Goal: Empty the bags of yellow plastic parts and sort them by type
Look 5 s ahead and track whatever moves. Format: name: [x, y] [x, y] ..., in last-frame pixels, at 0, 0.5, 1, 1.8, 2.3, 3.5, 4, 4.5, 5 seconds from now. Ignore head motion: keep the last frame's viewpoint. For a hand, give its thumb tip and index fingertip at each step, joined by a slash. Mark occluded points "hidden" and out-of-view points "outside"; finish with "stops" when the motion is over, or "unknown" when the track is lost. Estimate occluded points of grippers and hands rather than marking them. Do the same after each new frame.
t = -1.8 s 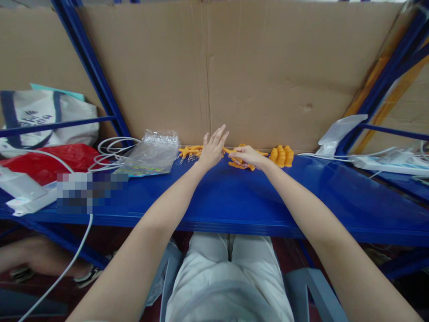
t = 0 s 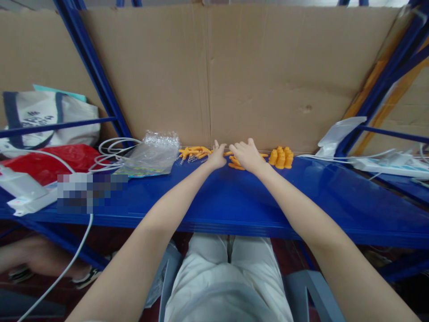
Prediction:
yellow T-handle corkscrew: [225, 154] [226, 150] [206, 134] [206, 135] [212, 146] hidden hidden hidden hidden
yellow plastic corkscrew sleeve: [231, 153] [234, 147] [277, 146] [278, 159] hidden hidden hidden hidden hidden
yellow plastic corkscrew sleeve: hidden hidden hidden hidden hidden hidden [237, 145] [236, 142] [235, 128]
left hand: [222, 159]/[227, 146] [222, 159]/[225, 162] [204, 141]/[201, 141] [201, 144]/[206, 145] [213, 154]/[212, 148] [233, 157]/[238, 156] [232, 144]/[234, 143] [230, 136]/[231, 139] [228, 122]/[229, 126]
right hand: [235, 151]/[230, 150] [238, 147]/[234, 148] [272, 145]/[273, 143] [274, 160]/[272, 158] [274, 162]/[272, 154] [267, 165]/[264, 159] [267, 165]/[264, 159] [265, 165]/[263, 159] [263, 159]/[259, 156]

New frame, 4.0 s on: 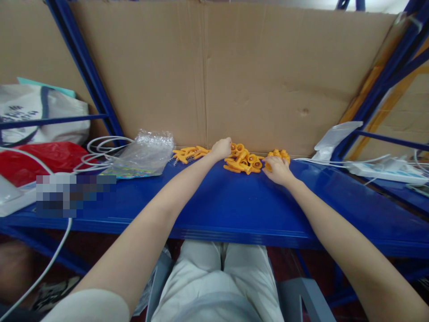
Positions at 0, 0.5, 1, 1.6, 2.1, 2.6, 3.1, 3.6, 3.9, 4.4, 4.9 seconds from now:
yellow T-handle corkscrew: hidden hidden [230, 143] [227, 136] [225, 156] [225, 158] [225, 156] [226, 159] [226, 158] [222, 164] [210, 157]
yellow plastic corkscrew sleeve: [233, 147] [233, 144] [231, 130] [240, 150] [240, 161] [237, 169] [238, 162] [237, 168] [238, 165] [231, 167] [242, 162]
left hand: [228, 146]/[230, 145] [226, 138]/[227, 141] [224, 123]/[225, 128] [233, 153]/[240, 147] [222, 154]/[228, 137] [219, 157]/[232, 141] [219, 158]/[228, 139] [221, 159]/[231, 149] [220, 157]/[232, 134] [218, 164]/[221, 152] [208, 161]/[211, 153]
right hand: [263, 168]/[260, 162] [261, 169]/[259, 162] [259, 162]/[255, 158] [240, 140]/[238, 143] [233, 154]/[236, 159] [228, 165]/[234, 171] [234, 163]/[235, 159] [226, 170]/[236, 175] [226, 166]/[237, 170] [229, 169]/[231, 164] [241, 163]/[240, 157]

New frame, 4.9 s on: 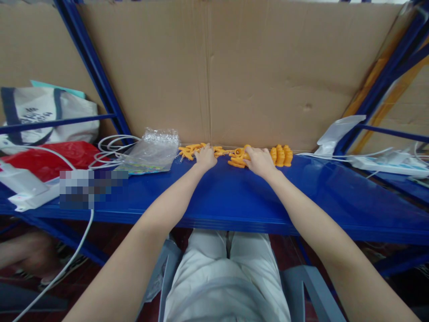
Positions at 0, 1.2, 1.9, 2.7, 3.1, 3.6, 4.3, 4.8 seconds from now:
yellow T-handle corkscrew: [214, 153] [219, 150] [219, 154] [219, 159] [214, 141] [210, 152] hidden hidden
yellow plastic corkscrew sleeve: [246, 157] [288, 165] [292, 165] stops
left hand: [213, 157]/[215, 149] [223, 148]/[216, 154] [225, 150]/[220, 157] [225, 148]/[220, 154] [211, 137]/[214, 139] [212, 155]/[211, 150] [214, 158]/[215, 153] [215, 157]/[216, 150]
right hand: [245, 158]/[243, 153] [287, 159]/[285, 155] [291, 159]/[289, 155] [284, 145]/[281, 143] [268, 149]/[264, 148] [247, 164]/[242, 160] [246, 168]/[242, 162] [244, 168]/[236, 158]

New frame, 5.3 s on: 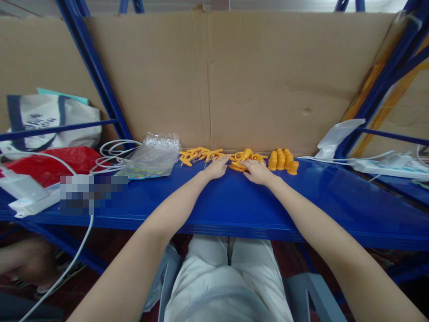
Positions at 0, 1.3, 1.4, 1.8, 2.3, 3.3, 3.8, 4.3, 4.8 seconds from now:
yellow T-handle corkscrew: hidden hidden hidden [239, 141] [231, 158] [232, 162] [232, 166] [229, 166] [229, 164]
yellow plastic corkscrew sleeve: hidden [237, 143] [240, 140] [249, 150] [246, 158] [245, 170] [244, 169] [239, 168] [239, 162]
left hand: [226, 165]/[230, 157] [231, 142]/[237, 142] [234, 140]/[240, 139] [243, 152]/[251, 147] [229, 159]/[235, 141] [228, 158]/[236, 151] [227, 166]/[232, 163] [226, 167]/[230, 166] [225, 168]/[230, 166]
right hand: [244, 171]/[238, 161] [244, 161]/[242, 154] [244, 154]/[242, 148] [243, 147]/[240, 146] [242, 152]/[244, 155] [231, 162]/[234, 173] [233, 172]/[239, 176] [234, 169]/[238, 165] [242, 162]/[238, 161]

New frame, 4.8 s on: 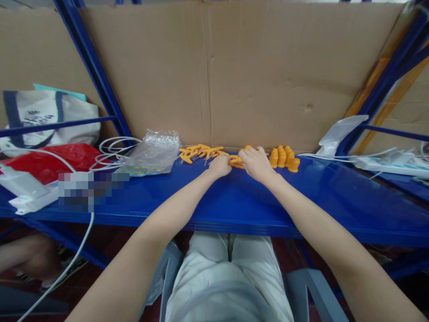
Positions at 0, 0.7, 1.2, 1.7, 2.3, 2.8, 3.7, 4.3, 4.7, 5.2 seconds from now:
yellow T-handle corkscrew: [230, 161] [226, 161] [228, 161] [228, 161] [218, 169] [220, 149] [189, 99] [217, 147] [215, 146] hidden
yellow plastic corkscrew sleeve: [239, 159] [255, 152] [276, 161] [276, 165] [286, 167] [284, 166] hidden hidden hidden [285, 165]
left hand: [226, 165]/[230, 163] [225, 165]/[227, 164] [226, 163]/[227, 164] [226, 163]/[228, 165] [233, 154]/[227, 162] [226, 141]/[226, 148] [198, 97]/[198, 100] [217, 157]/[219, 158] [215, 157]/[216, 155] [214, 159]/[214, 152]
right hand: [243, 159]/[238, 159] [252, 152]/[254, 150] [274, 157]/[278, 157] [278, 160]/[281, 158] [289, 161]/[288, 155] [285, 160]/[287, 155] [266, 156]/[267, 156] [260, 161]/[258, 162] [255, 163]/[254, 164] [248, 172]/[244, 162]

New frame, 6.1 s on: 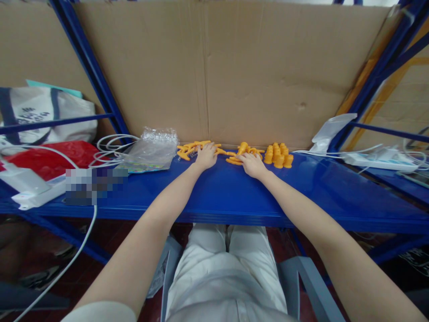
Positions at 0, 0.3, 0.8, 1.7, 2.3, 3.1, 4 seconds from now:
yellow T-handle corkscrew: hidden hidden hidden [231, 149] [224, 142] [226, 147] [226, 153]
yellow plastic corkscrew sleeve: [243, 147] [243, 147] [244, 151] [237, 151] [240, 154] stops
left hand: [215, 154]/[218, 148] [223, 161]/[228, 159] [223, 161]/[229, 160] [229, 151]/[233, 148] [220, 145]/[222, 137] [223, 147]/[230, 130] [224, 155]/[226, 142]
right hand: [242, 161]/[234, 157] [242, 160]/[236, 158] [245, 151]/[241, 150] [237, 150]/[232, 149] [235, 157]/[235, 152] [233, 157]/[235, 155] [236, 160]/[236, 157]

